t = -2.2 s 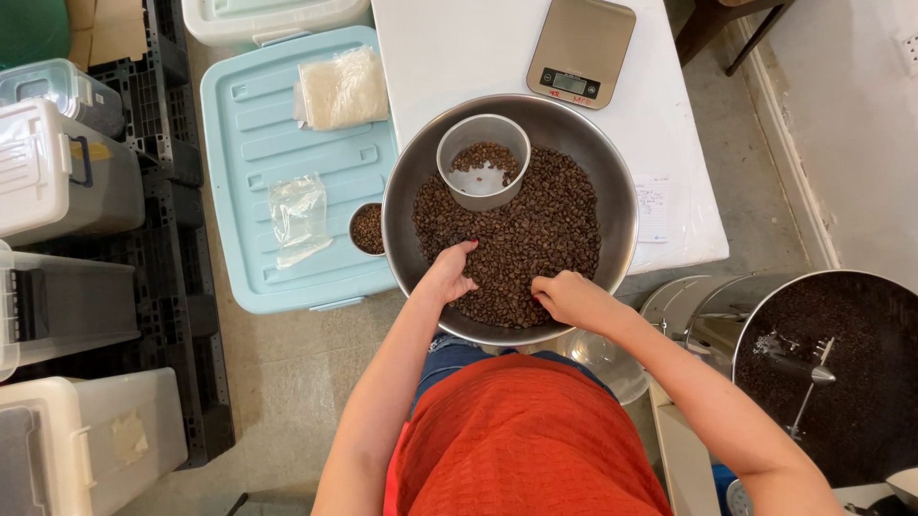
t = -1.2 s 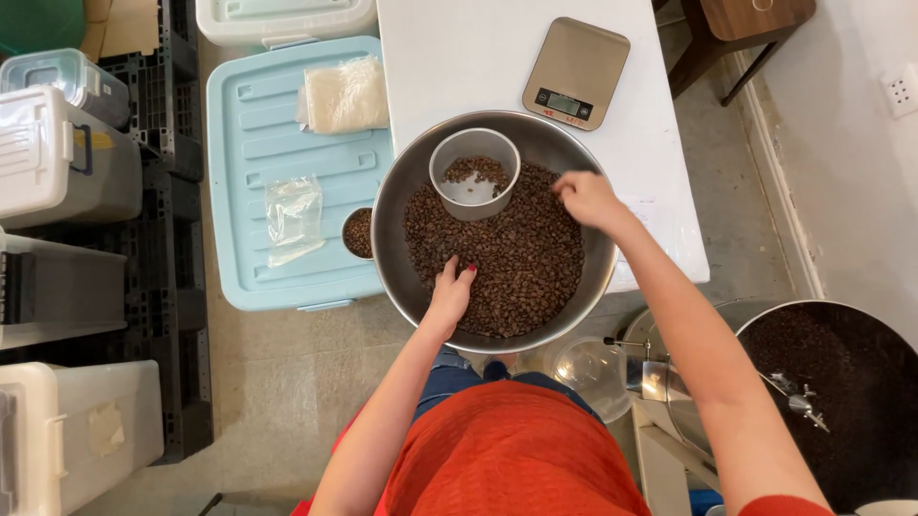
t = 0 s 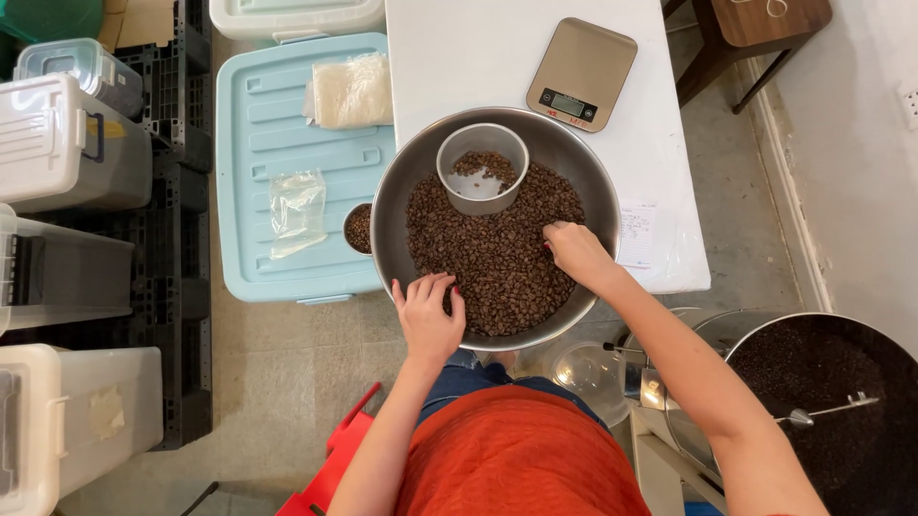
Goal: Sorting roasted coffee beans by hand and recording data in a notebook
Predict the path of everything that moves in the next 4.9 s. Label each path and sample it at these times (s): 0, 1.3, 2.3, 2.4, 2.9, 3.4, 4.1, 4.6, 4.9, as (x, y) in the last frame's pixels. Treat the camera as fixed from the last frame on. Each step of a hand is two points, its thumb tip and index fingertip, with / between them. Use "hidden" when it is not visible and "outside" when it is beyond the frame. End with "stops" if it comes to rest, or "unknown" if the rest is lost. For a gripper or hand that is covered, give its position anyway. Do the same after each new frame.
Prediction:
left hand: (454, 291)/(456, 281) (429, 229)/(436, 220) (443, 241)/(450, 235) (443, 241)/(449, 235) (446, 236)/(449, 234) (453, 242)/(455, 243) stops
right hand: (551, 243)/(548, 240) (516, 274)/(510, 274) (472, 277)/(466, 265) (472, 276)/(465, 265) (480, 264)/(476, 263) (479, 269)/(466, 263) (482, 265)/(477, 265) (474, 266)/(466, 259) (474, 262)/(474, 264)

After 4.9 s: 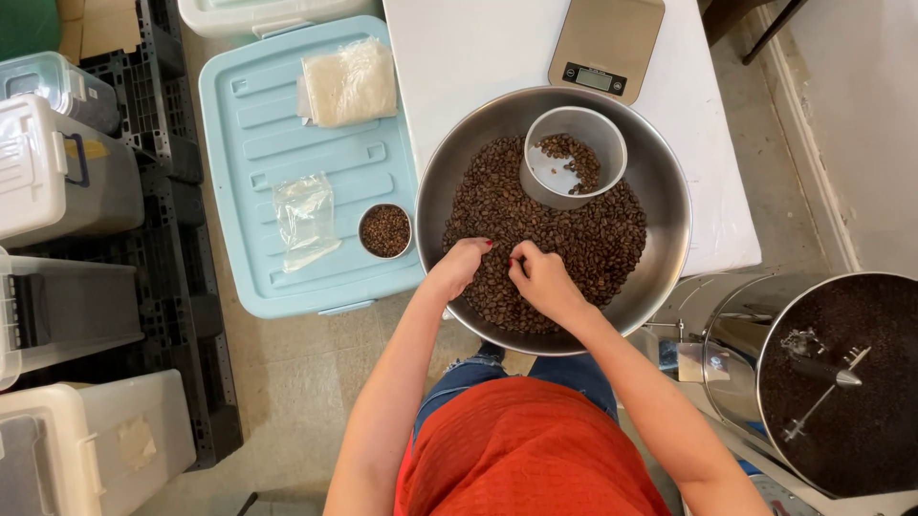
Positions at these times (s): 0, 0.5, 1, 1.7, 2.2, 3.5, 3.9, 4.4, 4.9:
left hand: (497, 242)/(498, 238) (498, 238)/(496, 236) (499, 239)/(499, 236) (500, 235)/(498, 234) (497, 236)/(493, 237) (487, 228)/(493, 226) (488, 230)/(491, 227) (486, 231)/(483, 229) (492, 230)/(480, 231)
right hand: (515, 261)/(514, 263) (522, 263)/(509, 263) (512, 264)/(507, 265) (510, 255)/(503, 255) (540, 255)/(524, 260) (525, 226)/(511, 218) (520, 228)/(513, 223) (538, 220)/(531, 230) (530, 242)/(518, 252)

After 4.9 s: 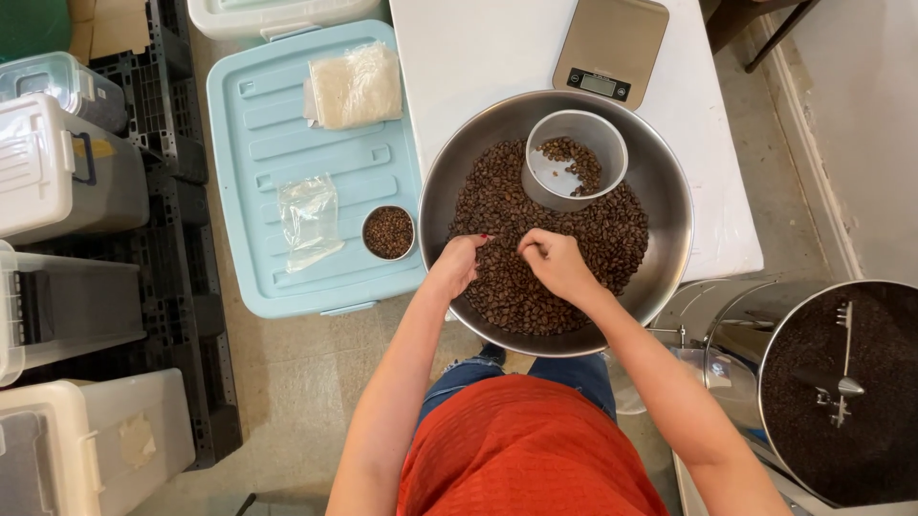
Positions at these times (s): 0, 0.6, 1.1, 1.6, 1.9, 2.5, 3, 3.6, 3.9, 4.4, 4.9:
left hand: (495, 233)/(484, 234) (497, 234)/(481, 235) (495, 235)/(479, 237) (490, 237)/(481, 239) (493, 235)/(497, 238) (490, 237)/(511, 238) (487, 236)/(509, 238) (483, 232)/(499, 234) (485, 233)/(501, 235) (487, 233)/(505, 236) (491, 237)/(508, 241)
right hand: (532, 246)/(521, 256) (510, 258)/(504, 254) (532, 250)/(526, 264) (519, 245)/(515, 248) (526, 253)/(511, 258) (534, 249)/(523, 256) (572, 234)/(553, 232) (537, 235)/(528, 228) (537, 231)/(533, 232) (527, 250)/(520, 250) (548, 252)/(537, 265)

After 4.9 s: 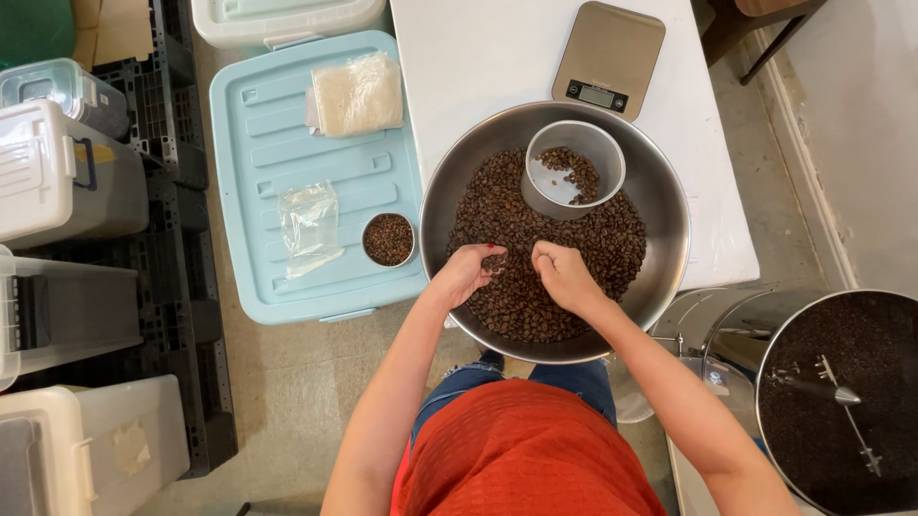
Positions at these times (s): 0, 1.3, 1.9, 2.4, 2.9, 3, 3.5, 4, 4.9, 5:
left hand: (491, 245)/(507, 249) (488, 243)/(507, 243) (487, 245)/(507, 244) (491, 244)/(506, 237) (504, 258)/(485, 254) (504, 258)/(486, 253) (498, 249)/(487, 248) (518, 249)/(496, 257) (512, 252)/(491, 260) (509, 254)/(488, 261)
right hand: (546, 260)/(535, 273) (557, 241)/(548, 253) (536, 238)/(533, 238) (569, 180)/(557, 161) (552, 278)/(544, 270) (549, 280)/(542, 273) (550, 282)/(537, 283) (543, 289)/(526, 273) (531, 285)/(529, 288) (549, 276)/(538, 282)

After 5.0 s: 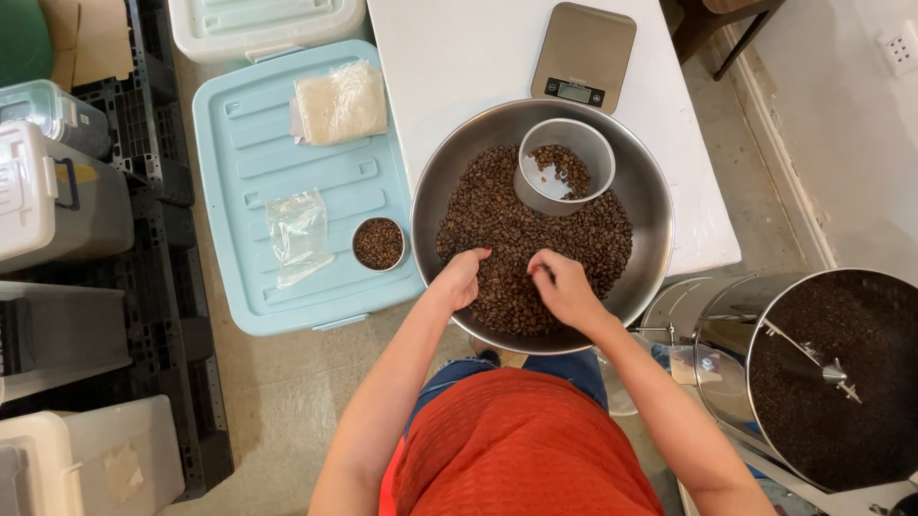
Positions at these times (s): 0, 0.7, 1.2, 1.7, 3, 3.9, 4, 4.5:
right hand: (538, 267)/(528, 273) (523, 265)/(518, 267) (529, 301)/(516, 300) (521, 274)/(512, 283) (515, 274)/(506, 274) (509, 278)/(498, 278) (504, 282)/(495, 278) (516, 275)/(506, 282)

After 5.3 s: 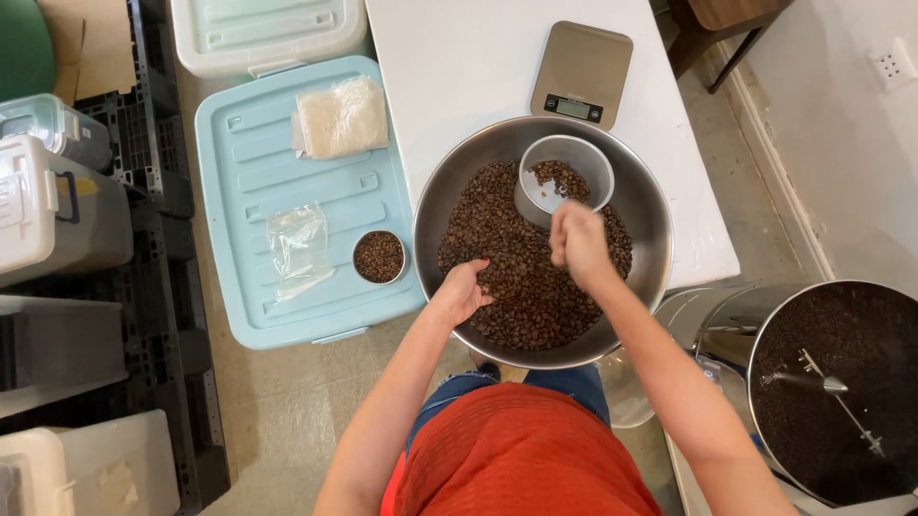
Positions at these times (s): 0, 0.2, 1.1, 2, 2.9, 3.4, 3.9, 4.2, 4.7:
left hand: (494, 255)/(474, 261) (494, 259)/(475, 263) (497, 255)/(476, 260) (494, 258)/(482, 265) (490, 253)/(481, 260) (487, 258)/(477, 262) (484, 255)/(489, 258) (476, 254)/(488, 253) (495, 264)/(495, 253)
right hand: (566, 225)/(553, 233) (572, 176)/(552, 171) (518, 272)/(520, 276) (504, 304)/(500, 299) (525, 262)/(515, 257) (531, 248)/(529, 250) (576, 208)/(565, 203) (573, 266)/(578, 246) (519, 288)/(511, 269)

